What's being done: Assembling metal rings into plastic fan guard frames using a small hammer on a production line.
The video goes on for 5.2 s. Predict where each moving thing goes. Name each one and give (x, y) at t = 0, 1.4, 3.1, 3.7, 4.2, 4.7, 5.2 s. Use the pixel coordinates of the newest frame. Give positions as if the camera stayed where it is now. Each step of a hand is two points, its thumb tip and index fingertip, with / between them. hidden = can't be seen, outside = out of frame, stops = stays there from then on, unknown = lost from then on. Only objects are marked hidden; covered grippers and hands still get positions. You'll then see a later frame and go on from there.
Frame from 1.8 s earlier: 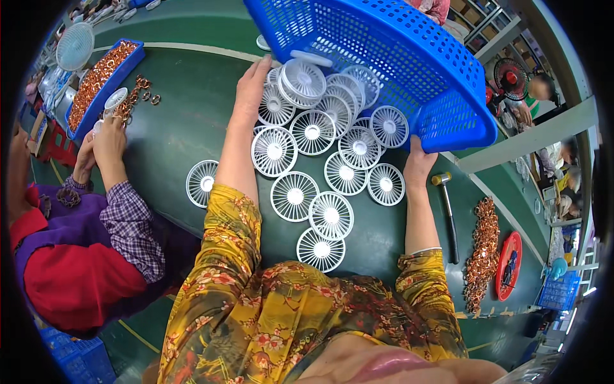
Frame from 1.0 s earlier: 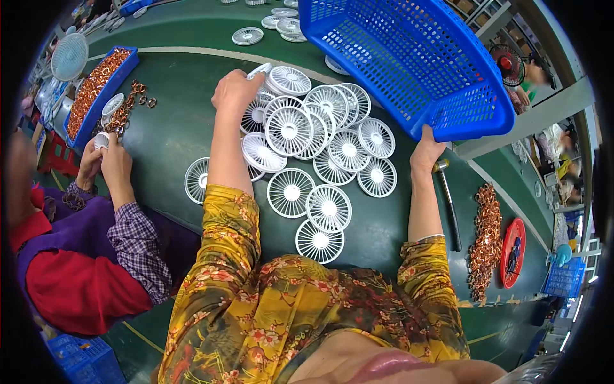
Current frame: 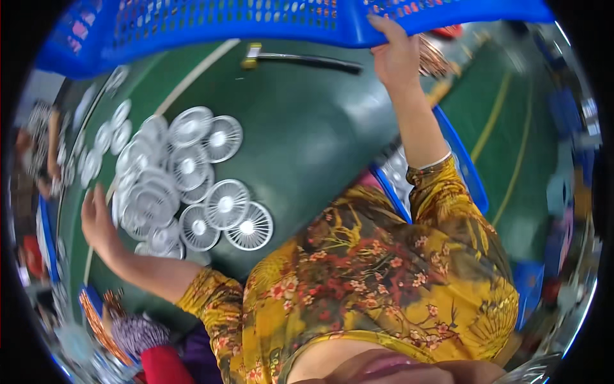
blue plastic basket: (278, 21) hidden (382, 182) stops
white round fan guard: (248, 227) (248, 227) (248, 227) (222, 190) (240, 208) (249, 175) (252, 183)
copper-colored metal ring: hidden hidden hidden hidden (322, 97) (261, 172) hidden
left hand: (97, 189)/(92, 193) (233, 213)/(175, 196) (196, 209)/(184, 201) (250, 185)/(228, 171) (241, 193)/(217, 198) (229, 175)/(238, 168) (247, 184)/(236, 168)
right hand: (372, 39)/(374, 21) (128, 121)/(119, 116) (264, 142)/(250, 130) (354, 77)/(355, 77) (326, 104)/(328, 101) (268, 182)/(268, 176) (265, 189)/(256, 173)

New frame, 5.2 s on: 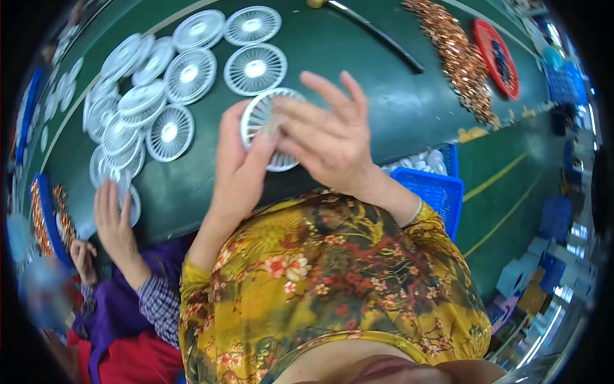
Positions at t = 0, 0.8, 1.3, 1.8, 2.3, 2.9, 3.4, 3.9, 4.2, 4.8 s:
white round fan guard: (275, 130) (341, 104) stops
white round fan guard: (255, 69) (255, 69) (256, 55) (294, 94) (303, 106) (289, 109) (280, 116) stops
white round fan guard: (252, 26) (252, 26) (252, 26) (252, 26) (252, 26) (252, 26) (252, 22) (304, 77) (304, 95) (322, 141)
copper-colored metal ring: hidden hidden (377, 94) (305, 96) hidden hidden hidden hidden hidden hidden
copper-colored metal ring: hidden hidden hidden hidden hidden hidden (432, 73) (366, 92) (314, 93) hidden
left hand: (268, 127)/(259, 103) (340, 121)/(344, 82) (260, 64)/(247, 59) (284, 100)/(272, 84) (297, 122)/(285, 77) (283, 129)/(290, 101) (272, 39)/(258, 16) (279, 66)/(286, 69) (291, 98)/(284, 82) (316, 150)/(309, 104)
right hand: (283, 142)/(284, 119) (452, 84)/(455, 89) (371, 107)/(380, 102) (305, 112)/(310, 104) (312, 120)/(310, 97) (433, 69)/(441, 67) (421, 73)/(427, 75) (355, 110)/(366, 100) (310, 109)/(320, 104) (327, 154)/(309, 131)

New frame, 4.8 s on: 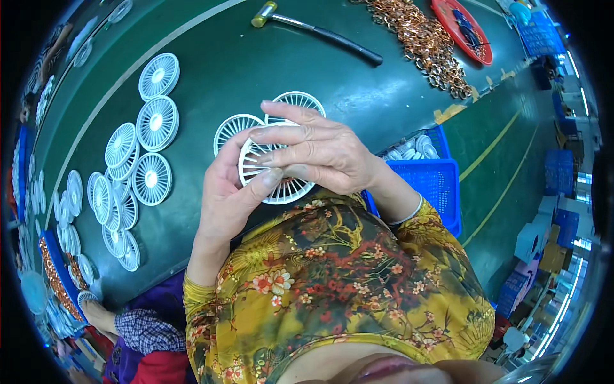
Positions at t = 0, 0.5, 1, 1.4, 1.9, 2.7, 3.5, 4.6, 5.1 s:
white round fan guard: (276, 163) (253, 150) (206, 165) stops
white round fan guard: (157, 123) (157, 123) (157, 123) (157, 123) (157, 123) (157, 123) (157, 123) hidden (134, 130)
white round fan guard: hidden hidden hidden (109, 238) (109, 238) (142, 219) (155, 213) stops
copper-colored metal ring: hidden hidden hidden (421, 77) (417, 76) (417, 75) (412, 77) (409, 79) (401, 78)
left hand: (274, 173)/(263, 128) (252, 167)/(239, 139) (227, 169)/(210, 147) (175, 179)/(150, 158) (145, 170)/(132, 157) (162, 227)/(150, 215) (118, 216)/(108, 224) (158, 106)/(140, 89) (136, 144)/(127, 136)
right hand: (286, 174)/(263, 157) (358, 101)/(360, 72) (418, 79)/(420, 83) (428, 72)/(432, 74) (424, 72)/(429, 72) (415, 74)/(426, 82) (412, 75)/(422, 84) (413, 79)/(418, 80) (401, 90)/(404, 83)

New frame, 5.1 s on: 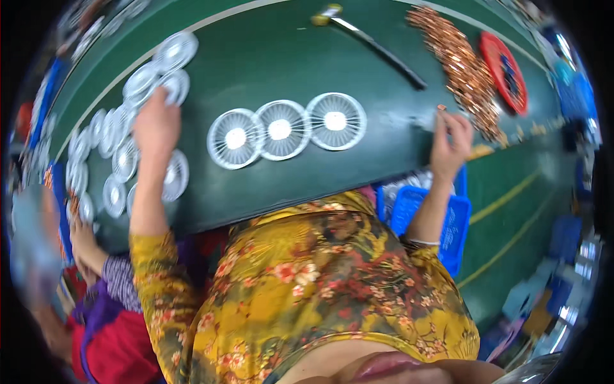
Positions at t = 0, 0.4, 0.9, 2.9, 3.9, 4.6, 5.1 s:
small yellow-headed hammer: (372, 43) (372, 43) (372, 43) (466, 135) (419, 127) (369, 138) (397, 118)
white round fan guard: (336, 121) (336, 121) (336, 121) (394, 103) (386, 73) (387, 67) (387, 67)
white round fan guard: (280, 130) (280, 130) (280, 130) (280, 130) (344, 120) (343, 119) (346, 102)
white round fan guard: (236, 138) (236, 138) (236, 138) (236, 138) (236, 138) (264, 137) (291, 137)
white round fan guard: (172, 88) (261, 99) (312, 125) (237, 138) stops
copper-colored metal ring: (441, 108) (410, 118) (320, 124) hidden hidden hidden hidden
left hand: (171, 102)/(164, 92) (243, 112)/(229, 97) (297, 123)/(295, 112) (405, 128)/(401, 76) (342, 143)/(345, 72) (336, 144)/(327, 68) (306, 160)/(290, 85)
right hand: (438, 119)/(443, 114) (398, 130)/(411, 127) (314, 138)/(323, 136) (461, 196)/(460, 173) (447, 177)/(445, 157) (412, 178)/(407, 156) (436, 180)/(426, 153)

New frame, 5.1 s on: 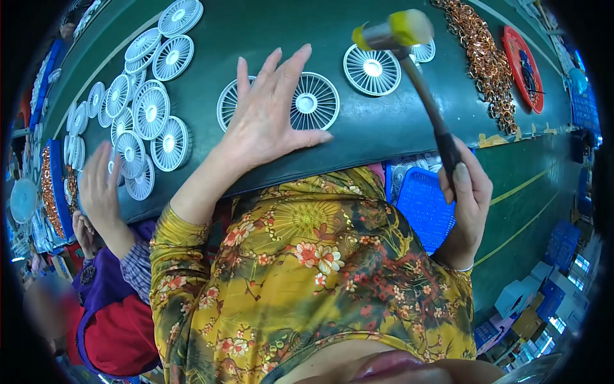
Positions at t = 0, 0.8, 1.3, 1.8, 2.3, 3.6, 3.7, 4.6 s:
small yellow-headed hammer: (424, 94) (352, 157) (322, 131) (328, 143) (320, 93) (297, 106) (301, 96) (259, 125)
white round fan guard: (307, 103) (284, 64) stops
white round fan guard: (240, 106) (240, 106) (263, 110) (261, 112) (255, 56) (211, 47) stops
white round fan guard: (170, 144) (170, 144) (170, 144) (170, 144) (222, 138) (233, 69) (235, 60) (201, 31)
white round fan guard: (151, 113) (151, 113) (151, 113) (151, 113) (151, 113) (155, 130) (164, 136) (194, 127)
left hand: (319, 131)/(307, 49) (276, 132)/(244, 51) (281, 137)/(240, 68) (223, 141)/(193, 126) (252, 152)/(227, 144) (185, 134)/(170, 137) (196, 138)/(181, 141) (214, 148)/(169, 125)
right hand: (456, 165)/(447, 135) (406, 184)/(394, 163) (376, 163)/(365, 141) (384, 169)/(371, 151) (378, 130)/(368, 111) (347, 134)/(337, 120) (351, 127)/(341, 114) (320, 136)/(307, 120)

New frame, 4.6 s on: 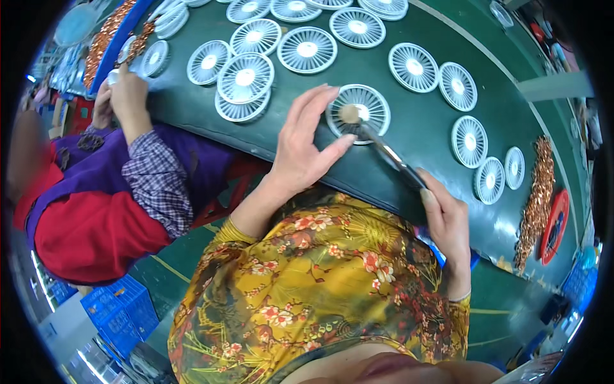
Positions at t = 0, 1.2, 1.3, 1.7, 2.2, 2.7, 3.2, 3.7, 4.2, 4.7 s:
small yellow-headed hammer: (384, 149) (392, 160) (399, 158) (400, 153) (407, 152) (403, 171) (405, 152) (428, 139) (457, 151) (361, 146)
white round fan guard: (358, 113) (454, 106) stops
white round fan guard: (246, 78) (354, 125) (351, 125) (362, 124) (403, 98) (419, 62) stops
white round fan guard: (242, 102) (242, 102) (242, 102) (242, 102) (301, 121) (340, 138) (365, 122) (418, 96) stops
white round fan guard: hidden hidden hidden (228, 56) (228, 56) (228, 56) (228, 56) (247, 82) (323, 120) (331, 118)
left hand: (343, 139)/(329, 87) (359, 156)/(348, 100) (358, 156)/(341, 93) (339, 146)/(313, 92) (318, 143)/(302, 118) (352, 165)/(322, 108) (283, 98)/(255, 71) (271, 99)/(257, 99) (341, 145)/(324, 107) (348, 145)/(303, 75)
right hand: (425, 196)/(422, 176) (440, 213)/(436, 190) (443, 213)/(439, 189) (435, 202)/(432, 183) (439, 200)/(435, 182) (443, 219)/(435, 199) (436, 202)/(434, 188) (452, 186)/(445, 173) (469, 216)/(457, 188) (411, 186)/(407, 168)

